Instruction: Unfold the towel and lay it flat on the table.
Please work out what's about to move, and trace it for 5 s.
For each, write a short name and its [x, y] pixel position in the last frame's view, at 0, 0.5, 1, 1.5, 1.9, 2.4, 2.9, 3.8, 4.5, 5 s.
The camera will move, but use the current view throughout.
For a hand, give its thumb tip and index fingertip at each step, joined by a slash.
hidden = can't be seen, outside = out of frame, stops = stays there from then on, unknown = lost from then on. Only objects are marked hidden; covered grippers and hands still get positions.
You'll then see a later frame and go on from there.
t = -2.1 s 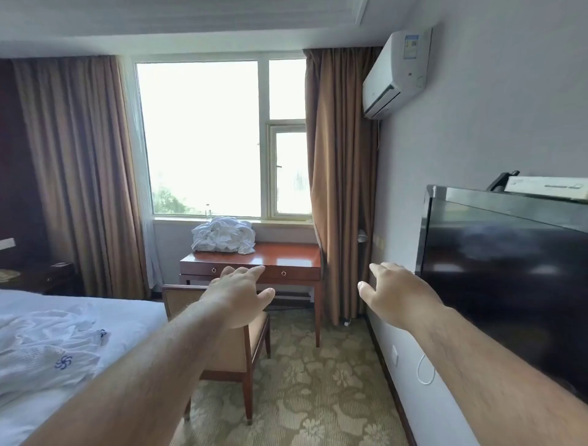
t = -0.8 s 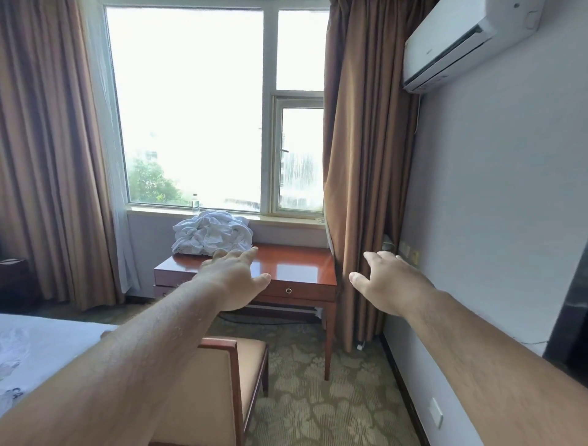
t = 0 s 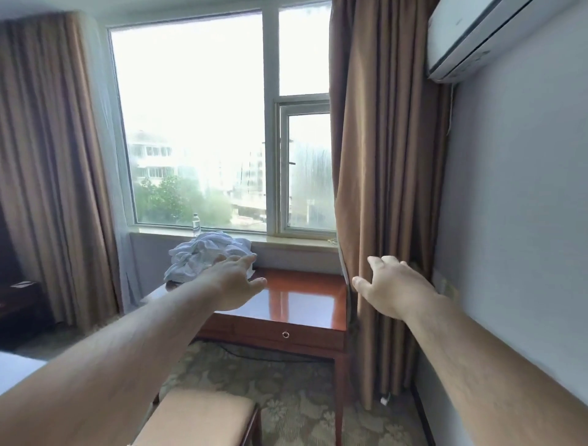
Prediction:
left hand: [265, 277]/[254, 250] [297, 269]/[286, 248] [308, 246]/[300, 232] [293, 238]/[285, 227] [284, 229]/[275, 221] [277, 223]/[268, 215] [271, 214]/[265, 208] [268, 222]/[264, 217] [247, 234]/[244, 229] [245, 246]/[247, 242]
right hand: [355, 274]/[371, 259] [358, 271]/[371, 264] [352, 244]/[362, 238] [330, 232]/[339, 231] [318, 221]/[324, 220] [306, 217]/[310, 215] [297, 213]/[301, 211] [290, 220]/[294, 218] [264, 230]/[269, 229] [259, 246]/[264, 245]

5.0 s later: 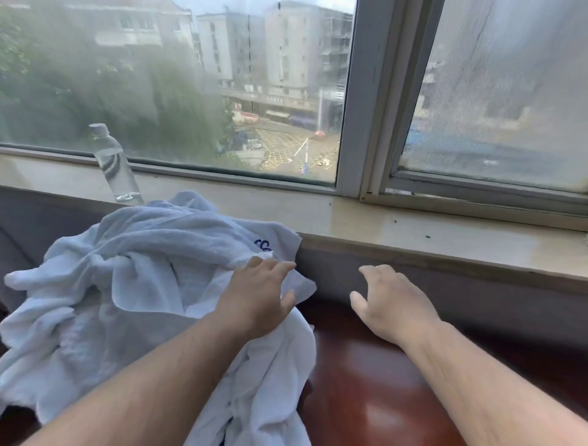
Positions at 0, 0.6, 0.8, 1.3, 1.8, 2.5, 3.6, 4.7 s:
bundle of crumpled white towels: [165, 294] [176, 298] [180, 302] [195, 301] [358, 325] [463, 369] [432, 348] [534, 423]
left hand: [291, 286]/[292, 256] [170, 281]/[107, 264] [172, 282]/[134, 271] [180, 287]/[170, 279] [520, 364]/[462, 292] outside/[548, 440] [296, 366]/[312, 343] [428, 363]/[416, 326]
right hand: [352, 290]/[361, 271] [185, 282]/[242, 236] [201, 289]/[241, 249] [263, 285]/[263, 269] [582, 301]/[562, 299] outside [366, 327]/[351, 317] [539, 378]/[519, 361]

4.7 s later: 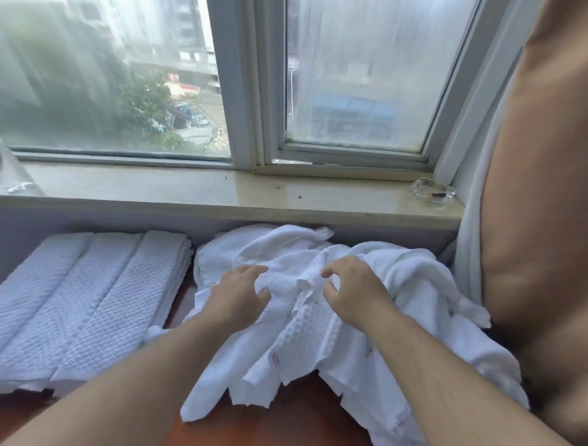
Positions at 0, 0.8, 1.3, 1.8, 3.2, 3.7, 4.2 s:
white towel with red logo: hidden hidden hidden hidden hidden [315, 375] [210, 361]
left hand: [266, 285]/[266, 263] [322, 294]/[327, 284] [268, 387]/[273, 355] [238, 410]/[247, 379] [322, 338]/[330, 320] [313, 414]/[315, 363] [150, 355]/[159, 339]
right hand: [325, 280]/[320, 273] [348, 289]/[348, 290] [321, 402]/[319, 387] [306, 425]/outside [385, 345]/[394, 334] [327, 339]/[318, 360] [264, 396]/[278, 370]

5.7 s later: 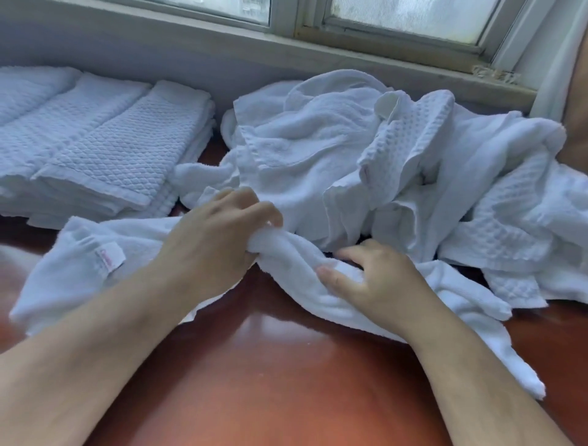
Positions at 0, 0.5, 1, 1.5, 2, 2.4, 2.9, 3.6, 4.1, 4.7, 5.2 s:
white towel with red logo: [280, 257] [268, 274] [239, 236] [244, 309] [250, 293] [260, 329] [299, 350] [337, 379] [328, 382] [319, 364] [301, 357]
left hand: [260, 247]/[278, 222] [237, 285]/[223, 268] [173, 196]/[142, 177] [215, 290]/[219, 254] [206, 329]/[217, 298] [264, 317]/[260, 314] [350, 344]/[351, 295] [380, 397]/[359, 360] [374, 379]/[370, 313] [382, 302]/[366, 287] [350, 274]/[337, 218]
right hand: [320, 272]/[328, 274] [325, 345]/[338, 285] [419, 48]/[439, 47] [365, 397]/[372, 333] [325, 323]/[321, 296] [360, 349]/[380, 360] [438, 402]/[475, 353] [440, 311]/[447, 313] [409, 294]/[422, 301] [494, 344]/[481, 342] [375, 259]/[388, 228]

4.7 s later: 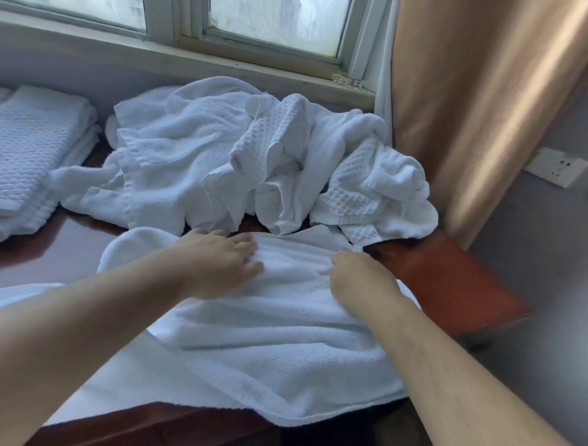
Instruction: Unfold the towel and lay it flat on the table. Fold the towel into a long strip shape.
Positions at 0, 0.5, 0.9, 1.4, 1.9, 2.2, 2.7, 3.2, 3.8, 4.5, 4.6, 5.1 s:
bundle of crumpled white towels: [257, 161] [257, 161] [261, 144] [257, 149] stops
white towel with red logo: [230, 331] [215, 331] [210, 293] [234, 292] [241, 295] [244, 307] [198, 327] [198, 327] [229, 313] [176, 323] [165, 323] [118, 315]
left hand: [259, 260]/[253, 254] [235, 244]/[226, 203] [225, 198]/[228, 182] [246, 273]/[254, 243] [326, 245]/[325, 231] [327, 251]/[330, 231] [262, 239]/[260, 217] [256, 249]/[259, 225] [58, 296]/[50, 283] outside outside outside
right hand: [344, 275]/[338, 276] [260, 232]/[271, 206] [266, 196]/[273, 176] [292, 258]/[304, 249] [396, 300]/[419, 312] [378, 252]/[385, 248] [299, 243]/[294, 222] [287, 248]/[291, 228] [155, 264]/[159, 243] [83, 274]/[91, 254] [30, 285]/[40, 279] outside

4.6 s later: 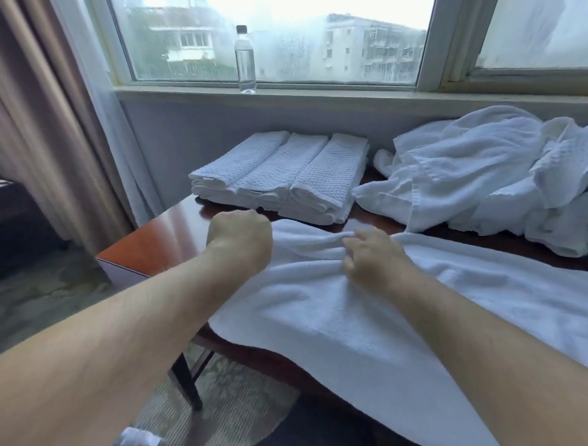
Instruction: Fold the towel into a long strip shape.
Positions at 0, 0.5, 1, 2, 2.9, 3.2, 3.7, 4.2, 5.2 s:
white towel with red logo: [413, 317] [388, 295] [365, 292] [360, 299] [375, 309] [375, 309] [379, 318] [376, 322] [376, 322]
left hand: [255, 237]/[254, 233] [282, 227]/[290, 228] [242, 204]/[249, 185] [269, 225]/[270, 219] [295, 250]/[280, 225] [298, 250]/[287, 223] [295, 223]/[286, 222] [345, 246]/[350, 226] [471, 263]/[464, 240]
right hand: [350, 255]/[348, 254] [296, 241]/[313, 215] [289, 245]/[291, 239] [272, 294]/[254, 286] [340, 261]/[350, 239] [349, 256]/[358, 235] [343, 263]/[353, 237] [394, 258]/[401, 242] [521, 276]/[538, 259]

